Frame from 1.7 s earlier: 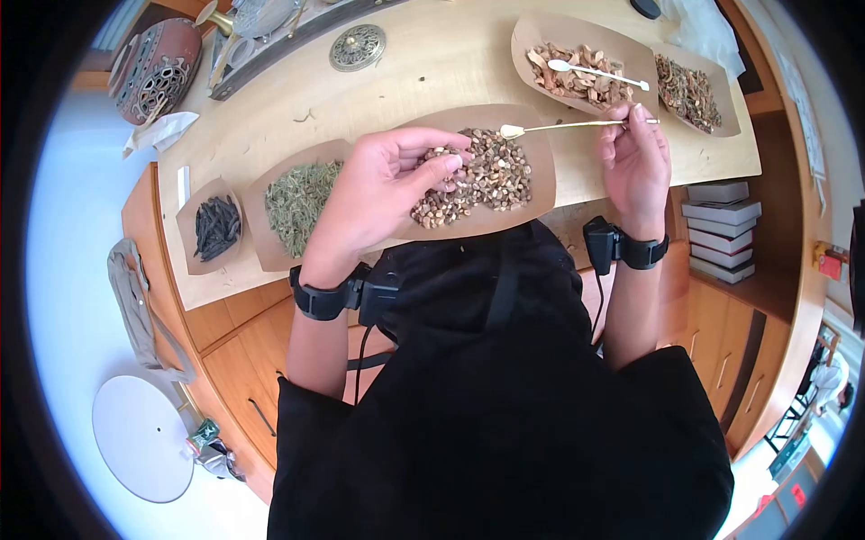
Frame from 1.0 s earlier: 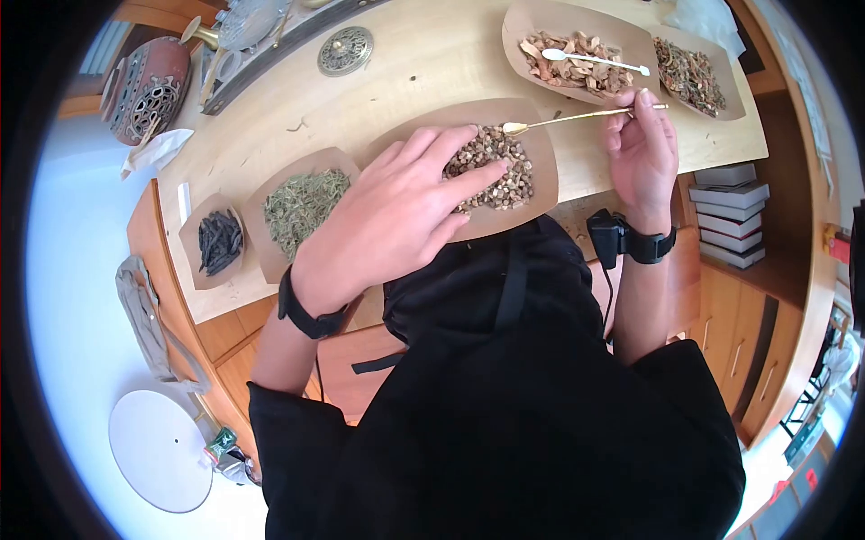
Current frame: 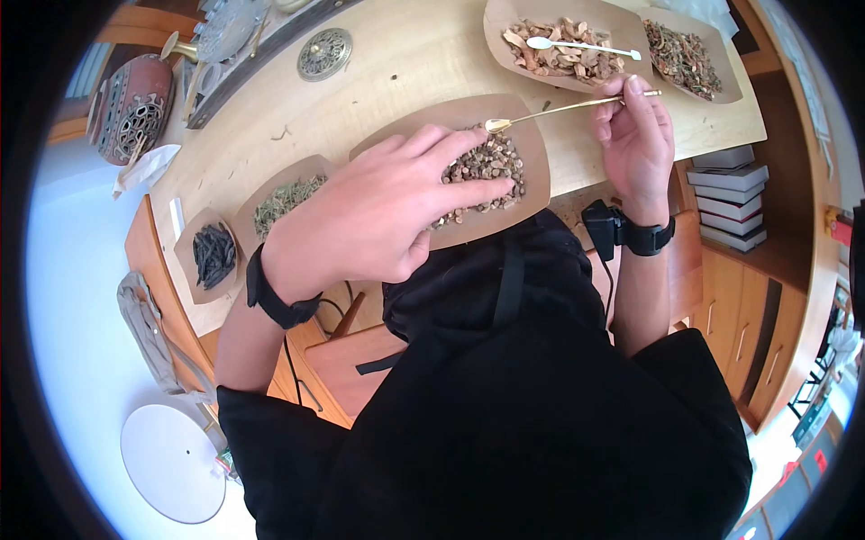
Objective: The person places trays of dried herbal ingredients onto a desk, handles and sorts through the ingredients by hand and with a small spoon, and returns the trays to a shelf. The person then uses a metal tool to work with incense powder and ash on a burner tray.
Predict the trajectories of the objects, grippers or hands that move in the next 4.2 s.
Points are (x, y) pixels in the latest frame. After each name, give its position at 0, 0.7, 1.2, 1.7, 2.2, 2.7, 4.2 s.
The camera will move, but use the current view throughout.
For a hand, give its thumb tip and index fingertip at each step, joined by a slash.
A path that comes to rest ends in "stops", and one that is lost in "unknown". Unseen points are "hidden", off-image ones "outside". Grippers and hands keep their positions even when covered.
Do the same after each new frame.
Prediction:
left hand: (416, 216)/(507, 187) (429, 190)/(464, 179) (444, 164)/(453, 155) (433, 153)/(459, 133) (453, 212)/(474, 162) (442, 186)/(468, 160) (449, 215)/(481, 184)

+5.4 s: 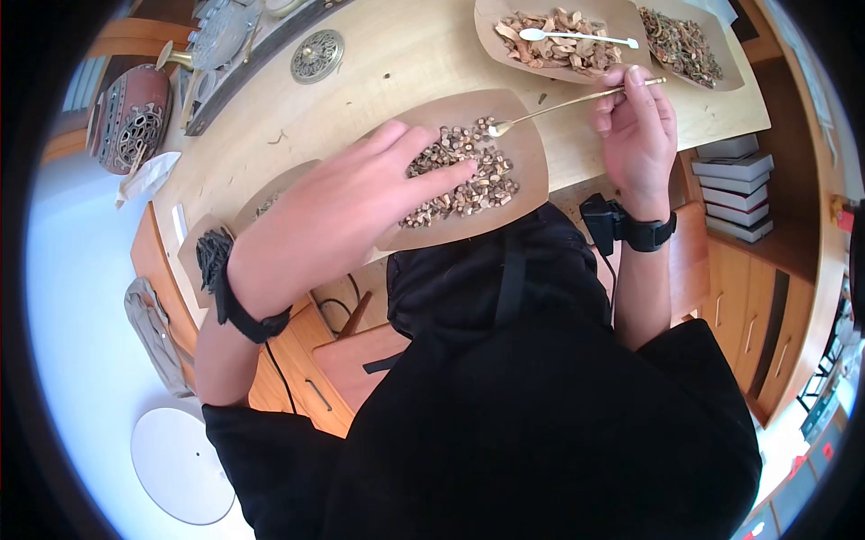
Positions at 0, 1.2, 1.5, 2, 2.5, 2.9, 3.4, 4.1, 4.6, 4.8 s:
small dried herb piece: hidden hidden hidden hidden (421, 174) (421, 188) (419, 201) (421, 199) (424, 214) (422, 229)
left hand: (363, 197)/(474, 168) (416, 184)/(460, 172) (449, 184)/(467, 165) (474, 198)/(479, 186) (405, 185)/(407, 161) (415, 203)/(410, 164) (412, 208)/(397, 165) (416, 210)/(408, 186) (427, 223)/(409, 205) (421, 227)/(405, 225)

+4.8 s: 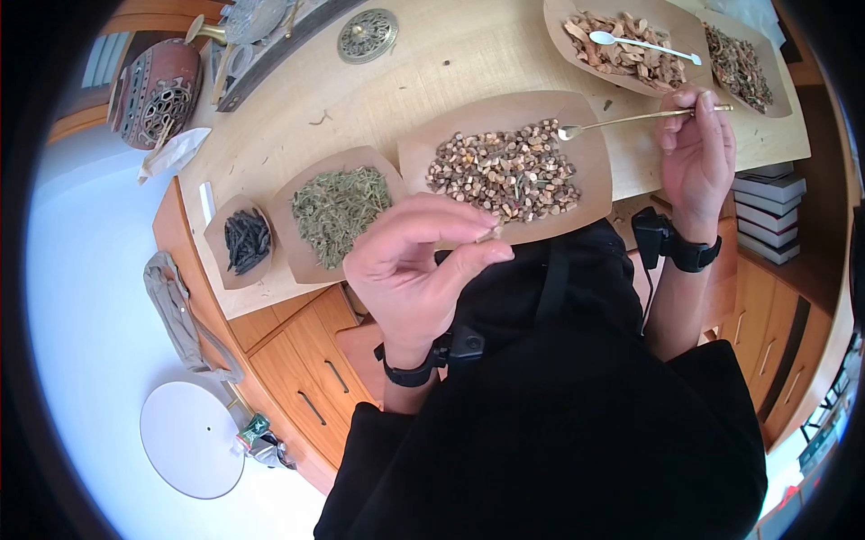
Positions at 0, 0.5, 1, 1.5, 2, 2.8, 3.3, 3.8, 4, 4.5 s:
long gold metal spoon: (646, 115) (648, 118) (649, 116) (648, 116) (647, 116) (647, 116) (648, 116) (646, 117) (645, 135) (585, 159)
small dried herb piece: (489, 235) (369, 231) (368, 241) (373, 257) (480, 243) (492, 227) (499, 216) hidden hidden hidden
left hand: (487, 232)/(472, 230) (342, 241)/(341, 221) (380, 260)/(348, 222) (389, 279)/(370, 229) (494, 246)/(472, 236) (503, 228)/(491, 227) (502, 225)/(498, 197) (489, 247)/(480, 222) (485, 249)/(482, 235) (486, 246)/(493, 234)
right hand: (707, 104)/(690, 93) (709, 104)/(689, 91) (710, 103)/(686, 93) (709, 103)/(688, 94) (708, 102)/(687, 92) (706, 102)/(689, 94) (706, 102)/(689, 94) (707, 100)/(686, 99) (707, 102)/(682, 113) (625, 158)/(608, 152)

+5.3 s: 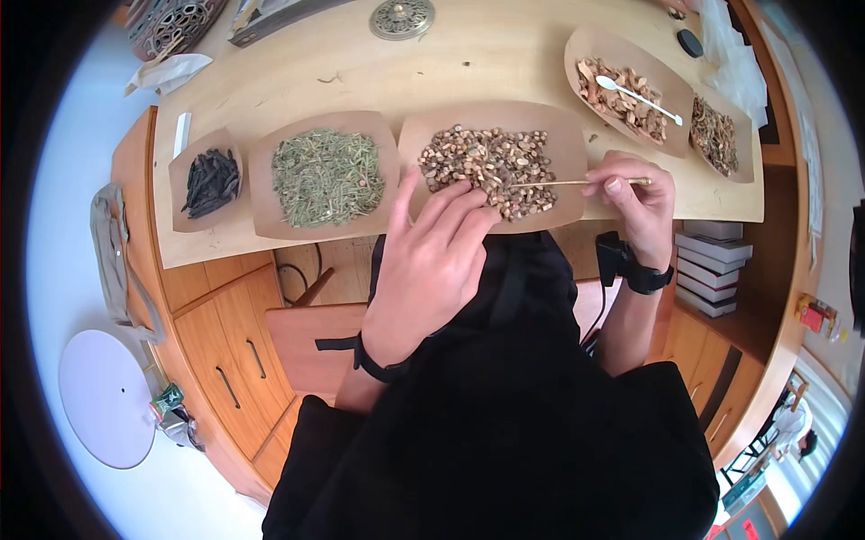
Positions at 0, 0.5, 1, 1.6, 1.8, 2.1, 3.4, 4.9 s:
long gold metal spoon: (568, 182) (577, 170) (572, 156) (570, 174) (581, 163) (609, 201) (569, 196) (554, 227)
left hand: (471, 231)/(485, 221) (471, 233)/(470, 226) (466, 228)/(468, 209) (481, 239)/(473, 225) (475, 236)/(467, 222) (476, 238)/(469, 219) (461, 243)/(468, 231) (455, 246)/(467, 229)
right hand: (600, 180)/(587, 178) (624, 175)/(604, 170) (608, 159)/(594, 155) (618, 175)/(598, 171) (629, 170)/(609, 169) (641, 197)/(626, 198) (597, 205)/(582, 202) (599, 220)/(581, 222)

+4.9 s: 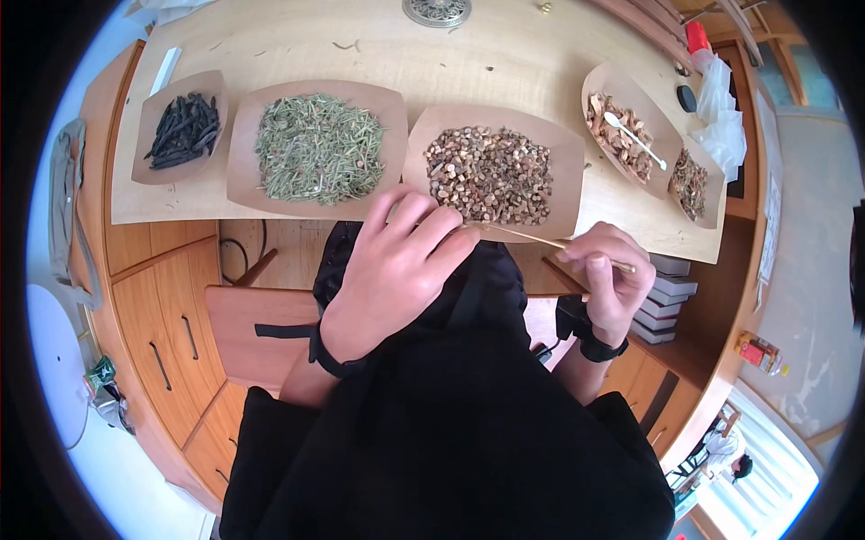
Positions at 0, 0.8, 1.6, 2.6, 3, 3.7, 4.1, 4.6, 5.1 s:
long gold metal spoon: (551, 243) (530, 216) (544, 232) (583, 218) (564, 210) (685, 210) (664, 230) (555, 184) (565, 176)
left hand: (447, 246)/(466, 231) (437, 248)/(458, 233) (441, 251)/(467, 235) (445, 250)/(469, 236) (444, 249)/(466, 237) (448, 244)/(470, 236) (453, 250)/(473, 236) (284, 193)/(275, 156) (198, 198)/(200, 185)
right hand: (596, 243)/(577, 242) (543, 235)/(538, 219) (564, 248)/(557, 237) (612, 230)/(598, 222) (585, 236)/(577, 223) (700, 233)/(688, 223) (687, 248)/(677, 234) (584, 199)/(574, 186) (597, 195)/(588, 183)

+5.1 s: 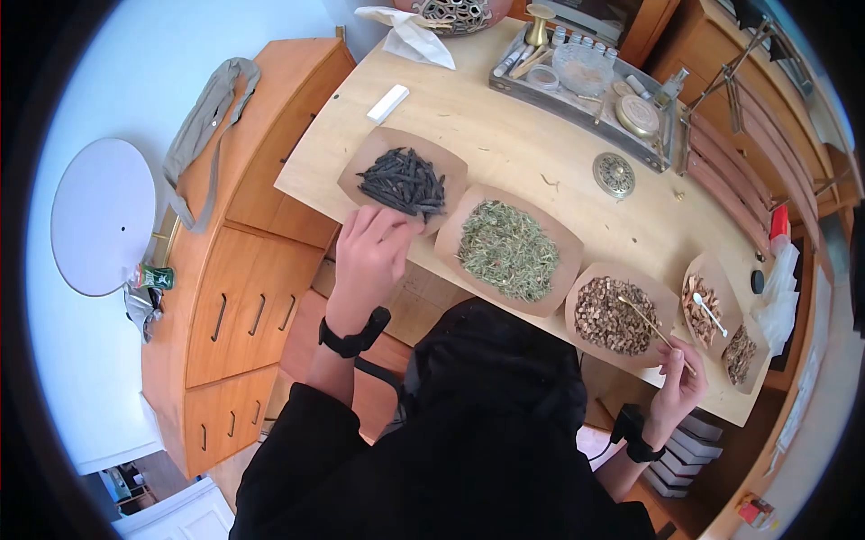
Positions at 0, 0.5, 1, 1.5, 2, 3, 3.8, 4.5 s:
long gold metal spoon: (657, 331) (525, 254) (410, 196) (408, 204) (410, 196) stops
paper tray of orange-brown chips: (708, 306) (708, 306) (708, 306) (708, 306) (708, 307) (690, 354) stops
small paper tray of mixed brown herbs: (742, 355) (742, 355) (742, 355) (742, 355) (742, 355) (746, 357) (739, 379) (734, 378)
left hand: (404, 232)/(416, 226) (404, 243)/(414, 234) (396, 252)/(402, 242) (393, 250)/(403, 236) (401, 262)/(414, 248) (430, 260)/(450, 251) (426, 260)/(440, 251) (419, 263)/(435, 256)
right hand: (674, 349)/(670, 339) (535, 278)/(524, 262) (406, 228)/(398, 200) (471, 283)/(475, 267) (697, 353)/(701, 347) (733, 397)/(738, 388) (732, 405)/(740, 401) (733, 361)/(747, 367)

